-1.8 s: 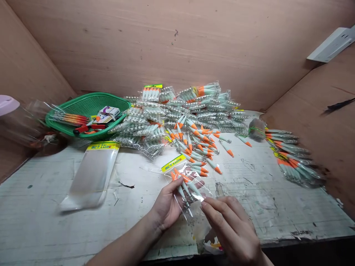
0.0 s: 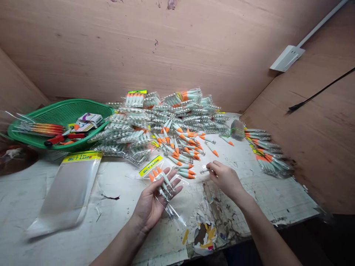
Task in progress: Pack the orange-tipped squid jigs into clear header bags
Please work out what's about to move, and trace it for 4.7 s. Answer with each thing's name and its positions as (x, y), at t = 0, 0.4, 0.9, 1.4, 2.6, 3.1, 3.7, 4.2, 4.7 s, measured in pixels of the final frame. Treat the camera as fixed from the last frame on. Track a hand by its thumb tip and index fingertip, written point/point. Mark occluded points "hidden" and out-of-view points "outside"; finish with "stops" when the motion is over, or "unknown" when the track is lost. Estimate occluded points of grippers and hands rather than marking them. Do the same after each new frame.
clear bag with yellow header: (162, 187) (164, 187) (163, 188) (168, 187) (151, 177) (150, 176) (155, 178) (166, 186) (173, 187)
orange-tipped squid jig: (165, 178) (167, 179) (166, 179) (170, 181) (151, 170) (150, 170) (156, 172) (166, 180) (173, 186)
orange-tipped squid jig: (207, 170) (209, 173) (208, 173) (180, 189) (153, 166) (152, 165) (158, 167) (170, 178) (178, 183)
orange-tipped squid jig: hidden hidden hidden hidden (187, 174) (189, 175) (217, 199) (183, 186) (183, 181)
pair of orange-tipped squid jigs: hidden hidden hidden hidden (184, 175) (187, 179) (191, 175) stops
left hand: (165, 178)/(167, 169) (167, 180)/(168, 170) (166, 179)/(167, 170) (170, 181)/(172, 171) (148, 169)/(154, 159) (147, 169)/(153, 159) (155, 172)/(158, 162) (167, 179)/(171, 169) (177, 189)/(186, 182)
right hand: (211, 172)/(206, 171) (207, 184)/(206, 178) (216, 188)/(212, 183) (197, 211)/(187, 201) (196, 177)/(190, 181) (186, 178)/(186, 176) (249, 231)/(236, 217) (203, 215)/(189, 204) (201, 211)/(196, 205)

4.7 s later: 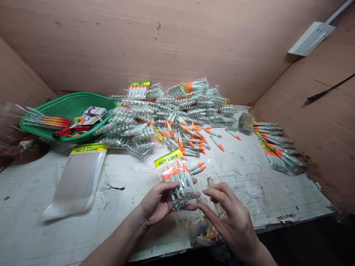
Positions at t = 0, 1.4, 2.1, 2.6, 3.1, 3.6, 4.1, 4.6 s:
clear bag with yellow header: (176, 180) (163, 193) (164, 195) (164, 195) (163, 195) (164, 195) (166, 199) (166, 201)
orange-tipped squid jig: (176, 180) hidden hidden (165, 192) (163, 196) (163, 195) (166, 197) (166, 199)
orange-tipped squid jig: (182, 177) hidden hidden (169, 190) (168, 194) (168, 193) (170, 196) (170, 197)
orange-tipped squid jig: (187, 175) hidden hidden (174, 189) (172, 192) (172, 191) (175, 194) (175, 196)
left hand: (180, 183)/(190, 176) (175, 215)/(179, 189) (184, 177)/(186, 174) (158, 181)/(160, 167) (147, 240)/(159, 233) (150, 241)/(159, 238) (152, 236)/(158, 239) (154, 241)/(160, 242)
right hand: (205, 205)/(200, 199) (195, 185)/(193, 184) (191, 177)/(190, 179) (246, 206)/(251, 214) (205, 245)/(200, 241) (161, 240)/(158, 245) (241, 207)/(235, 206) (187, 246)/(174, 241)

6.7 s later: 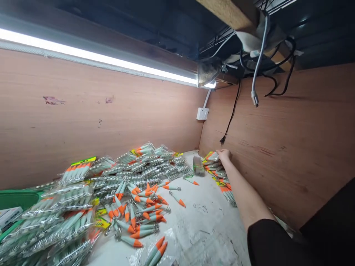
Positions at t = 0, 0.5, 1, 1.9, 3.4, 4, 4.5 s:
pair of orange-tipped squid jigs: (155, 253) (155, 253) (155, 253) (153, 264) outside outside outside
right hand: (217, 146)/(219, 146) (204, 172)/(207, 169) outside outside outside outside outside

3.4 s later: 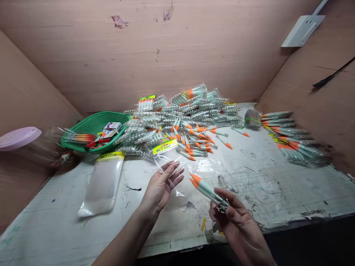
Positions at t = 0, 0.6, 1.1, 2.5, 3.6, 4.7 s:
clear bag with yellow header: (173, 170) (178, 177) (179, 179) (188, 181) (186, 184) (186, 184)
pair of orange-tipped squid jigs: (206, 190) (189, 199) (191, 213) (187, 188) (182, 183) (183, 183)
orange-tipped squid jig: (225, 143) (225, 143) (225, 143) (225, 143) (224, 143) (225, 169)
left hand: (173, 166)/(173, 163) (178, 168)/(178, 166) (175, 168)/(177, 166) (187, 176)/(195, 177) (184, 176)/(187, 171) (186, 176)/(186, 172)
right hand: (226, 207)/(215, 191) (196, 222)/(184, 213) (201, 233)/(189, 231) (210, 214)/(193, 199) (217, 150)/(218, 147) (243, 179)/(233, 173)

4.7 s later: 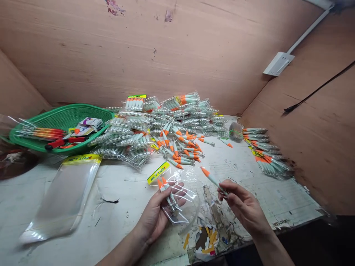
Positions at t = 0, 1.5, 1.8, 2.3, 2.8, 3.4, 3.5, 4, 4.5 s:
orange-tipped squid jig: (211, 179) (181, 198) (180, 191) (176, 191) (170, 189) (168, 186) (167, 185) (166, 185) (171, 191)
orange-tipped squid jig: (206, 141) (206, 141) (206, 141) (206, 141) (207, 140) (213, 156) (213, 162) (200, 211) (181, 191)
left hand: (173, 188)/(173, 182) (176, 191)/(181, 185) (176, 190)/(182, 187) (172, 188)/(178, 180) (171, 186)/(173, 179) (168, 184)/(170, 178) (167, 184)/(170, 177) (167, 183)/(170, 176) (173, 188)/(180, 182)
right hand: (230, 194)/(220, 186) (197, 212)/(194, 212) (198, 211)/(194, 204) (201, 208)/(191, 199) (207, 142)/(207, 140) (216, 165)/(215, 162) (225, 173)/(219, 168) (225, 233)/(216, 224) (203, 208)/(197, 208)

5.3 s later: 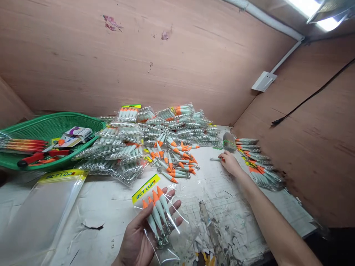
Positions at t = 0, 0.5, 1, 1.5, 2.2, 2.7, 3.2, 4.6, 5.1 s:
clear bag with yellow header: (157, 214) (160, 216) (161, 217) (163, 218) (169, 226) (170, 225) (169, 226) (166, 220) (168, 223)
pair of orange-tipped squid jigs: (152, 215) (156, 218) (156, 221) (157, 225) (163, 231) hidden hidden (161, 220) (162, 223)
orange-tipped squid jig: (159, 207) (163, 210) (164, 211) (166, 214) (170, 225) hidden hidden (168, 217) (169, 221)
orange-tipped squid jig: (164, 202) (167, 205) (168, 206) (171, 211) (174, 224) hidden hidden (172, 216) (174, 220)
orange-tipped squid jig: (220, 160) (218, 179) (187, 235) (179, 219) (179, 222) hidden hidden (176, 214) (178, 221)
left hand: (157, 207)/(156, 190) (163, 207)/(164, 194) (162, 205)/(167, 193) (165, 209)/(173, 197) (158, 260)/(160, 218) (168, 257)/(175, 220) (169, 253)/(175, 218) (160, 255)/(150, 229) outside/(157, 246)
right hand: (215, 157)/(215, 154) (218, 189)/(215, 186) outside/(197, 253) (199, 249)/(195, 242) (187, 253)/(185, 250) (180, 248)/(175, 252) (179, 249)/(175, 238) outside (232, 233)/(224, 222)

